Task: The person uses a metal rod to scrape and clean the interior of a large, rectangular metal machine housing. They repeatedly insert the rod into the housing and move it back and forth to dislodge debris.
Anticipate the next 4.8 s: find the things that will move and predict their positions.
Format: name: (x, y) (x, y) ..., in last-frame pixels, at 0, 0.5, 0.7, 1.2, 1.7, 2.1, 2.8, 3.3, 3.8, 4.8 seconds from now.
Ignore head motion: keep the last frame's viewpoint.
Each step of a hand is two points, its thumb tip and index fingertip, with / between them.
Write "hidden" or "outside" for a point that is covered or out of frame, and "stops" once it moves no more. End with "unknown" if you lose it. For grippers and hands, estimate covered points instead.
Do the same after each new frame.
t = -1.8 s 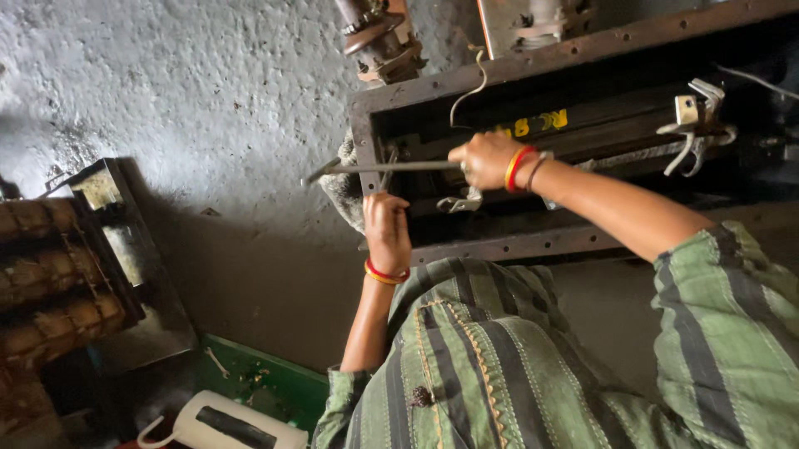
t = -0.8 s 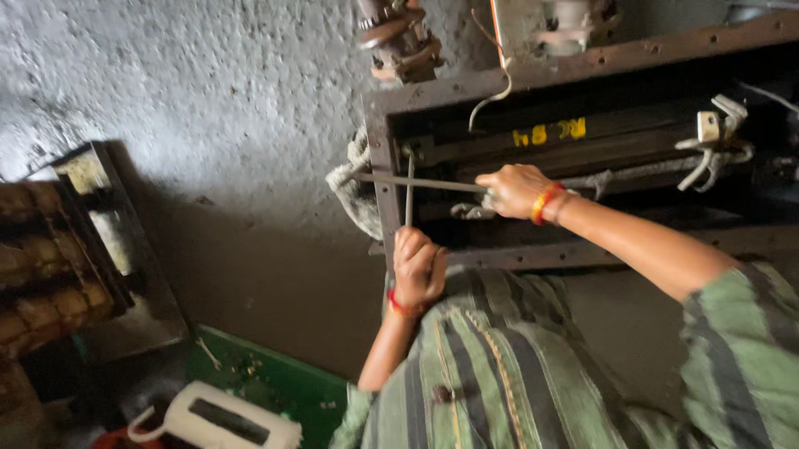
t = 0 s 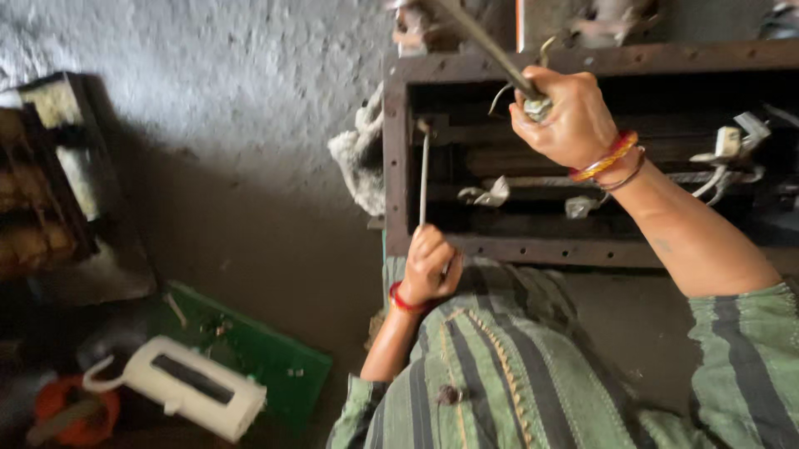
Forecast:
T-handle socket wrench: (493, 52) (448, 75) (445, 179) (454, 183) (451, 198) (472, 125) (556, 136) (602, 147) (601, 160) (584, 171)
long steel ring spanner: (423, 187) (419, 188) (422, 188) (424, 189) (430, 192) (423, 190) (435, 183) (384, 184) (398, 184) (477, 107)
left hand: (457, 251)/(450, 256) (431, 230)/(436, 242) (440, 231)/(436, 241) (441, 237)/(436, 246) (442, 241)/(441, 247) (430, 232)/(428, 243) (419, 224)/(410, 240) (370, 231)/(371, 241) (379, 227)/(377, 234) (333, 152)/(340, 158)
right hand: (516, 111)/(524, 102) (503, 136)/(515, 141) (487, 190)/(486, 182) (496, 202)/(490, 184) (495, 204)/(487, 194) (503, 171)/(513, 172) (534, 219)/(549, 226) (567, 193)/(591, 201) (571, 196)/(600, 202) (471, 80)/(469, 88)

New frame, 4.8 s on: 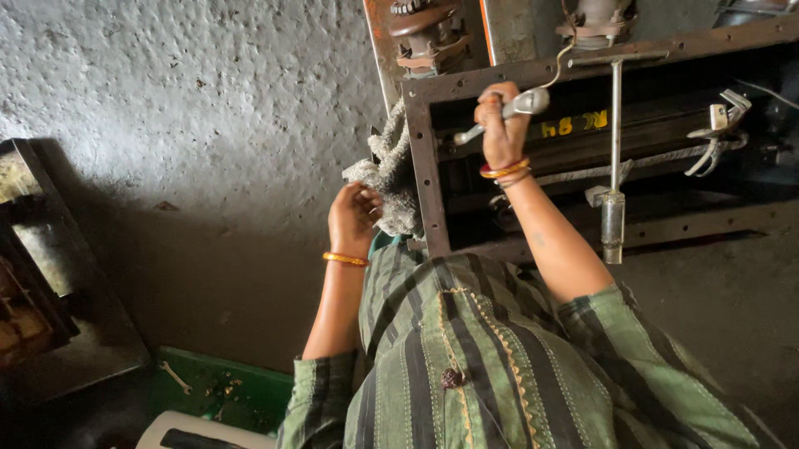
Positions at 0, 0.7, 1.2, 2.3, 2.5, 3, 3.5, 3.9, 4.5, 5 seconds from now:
long steel ring spanner: (499, 116) (454, 69) (446, 133) (482, 162) (494, 173) (469, 200) (501, 198) (500, 197) (464, 166) (462, 223)
left hand: (356, 181)/(364, 185) (379, 171)/(383, 175) (390, 165)/(394, 168) (470, 142)/(453, 148) (470, 133)/(474, 154) (478, 214)/(493, 223) (395, 169)/(411, 183) (430, 138)/(435, 141) (484, 157)/(464, 157) (457, 188)/(477, 196)
right hand: (492, 92)/(488, 99) (440, 44)/(434, 59) (422, 114)/(428, 130) (487, 166)/(497, 163) (486, 152)/(492, 188) (474, 250)/(476, 250) (509, 227)/(521, 228) (500, 213)/(519, 219) (481, 187)/(490, 184) (462, 231)/(476, 255)

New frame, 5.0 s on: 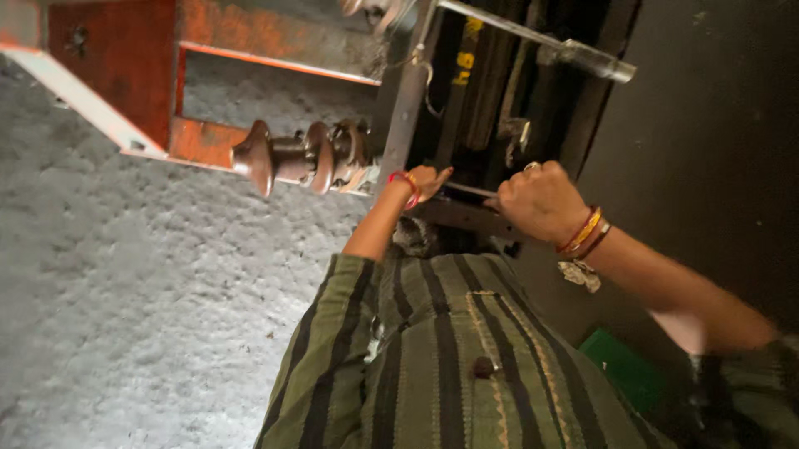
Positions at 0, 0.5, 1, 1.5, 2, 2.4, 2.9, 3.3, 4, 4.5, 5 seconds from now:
long steel ring spanner: (484, 193) (507, 210) (508, 204) (452, 175) (472, 189) (487, 200) (505, 213) (504, 202) (448, 180) hidden hidden
left hand: (446, 177)/(460, 160) (453, 189)/(439, 195) (439, 197)/(442, 197) (443, 192)/(444, 182) (436, 203)/(433, 198) (426, 210)/(426, 206) (430, 206)/(428, 205) (441, 196)/(437, 193) (449, 172)/(431, 198) (439, 179)/(444, 164) (435, 177)/(441, 167)
right hand: (499, 208)/(528, 204) (528, 220)/(562, 222) (541, 214)/(571, 212) (456, 181)/(472, 157) (424, 157)/(430, 147) (441, 202)/(438, 199) (545, 225)/(564, 221) (542, 210)/(562, 207) (460, 169)/(480, 160) (421, 177)/(428, 173) (424, 207)/(424, 192)

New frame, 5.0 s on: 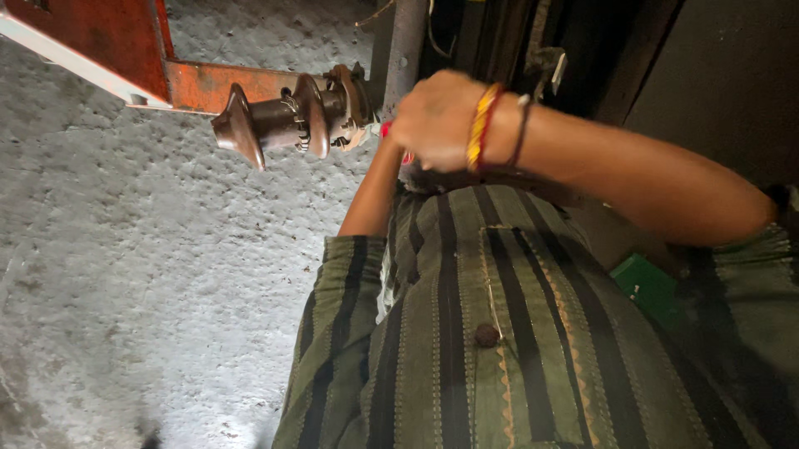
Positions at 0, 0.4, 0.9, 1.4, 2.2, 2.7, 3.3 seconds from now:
long steel ring spanner: hidden hidden hidden (473, 151) (537, 137) (452, 99) hidden
left hand: (451, 109)/(459, 94) (449, 109)/(456, 100) (456, 122)/(458, 119) (470, 131)/(471, 125) (460, 134)/(455, 131) (439, 132)/(447, 107) (432, 93)/(444, 86)
right hand: (431, 161)/(431, 144) (397, 139)/(401, 131) (426, 176)/(423, 146) (480, 178)/(517, 167) (610, 102)/(609, 106) (407, 94)/(451, 83) (364, 120)/(400, 120)

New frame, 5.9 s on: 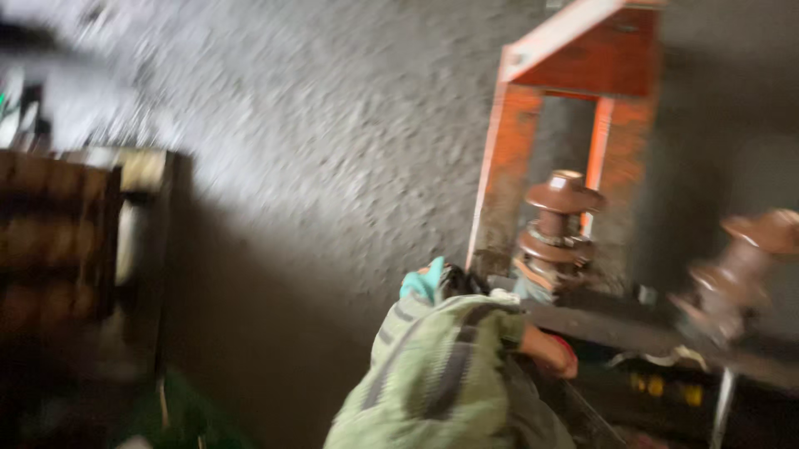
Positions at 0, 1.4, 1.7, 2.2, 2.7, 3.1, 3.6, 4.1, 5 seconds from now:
long steel ring spanner: (597, 417) (555, 345) (526, 376) (502, 437) (540, 434) (546, 363) (529, 377) (512, 389) (559, 397)
left hand: (554, 374)/(550, 370) (509, 363)/(520, 369) (512, 346)/(512, 343) (510, 369)/(503, 363) (517, 360)/(517, 360) (512, 359)/(518, 360) (498, 353)/(502, 354) (503, 342)/(505, 342) (518, 354)/(523, 352)
right hand: (614, 428)/(608, 432) (618, 336)/(601, 349) (551, 411)/(546, 422) outside outside (614, 361)/(606, 381) (547, 360)/(553, 359) (528, 434)/outside (632, 436)/(612, 443)

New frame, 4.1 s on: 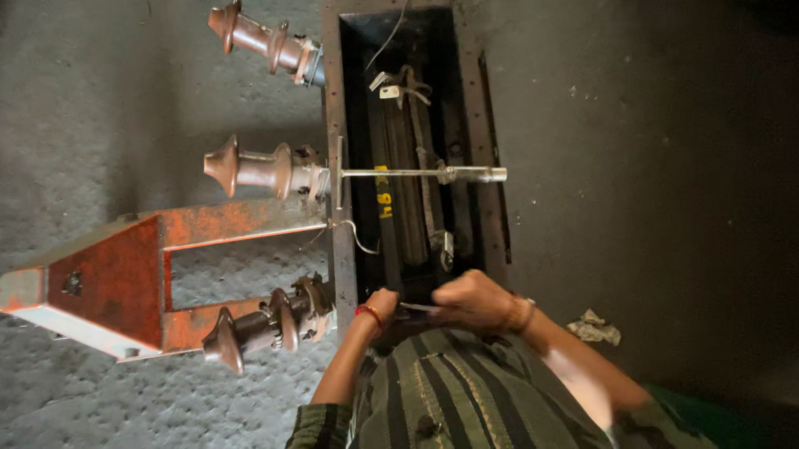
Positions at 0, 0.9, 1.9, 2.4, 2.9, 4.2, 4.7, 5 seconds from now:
long steel ring spanner: (422, 308) (412, 269) (397, 289) (456, 290) (439, 271) (477, 297) (420, 265) (381, 280)
left hand: (395, 308)/(395, 305) (399, 295)/(397, 289) (402, 293)/(398, 287) (399, 296)/(397, 295) (409, 302)/(398, 294) (417, 305)/(417, 306) (410, 301)/(403, 295) (407, 297)/(400, 295)
right hand: (437, 314)/(461, 307) (402, 238)/(418, 243) (385, 304)/(394, 297) (488, 262)/(491, 271) (455, 238)/(468, 249) (515, 286)/(511, 285) (415, 246)/(420, 249) (360, 279)/(367, 277)

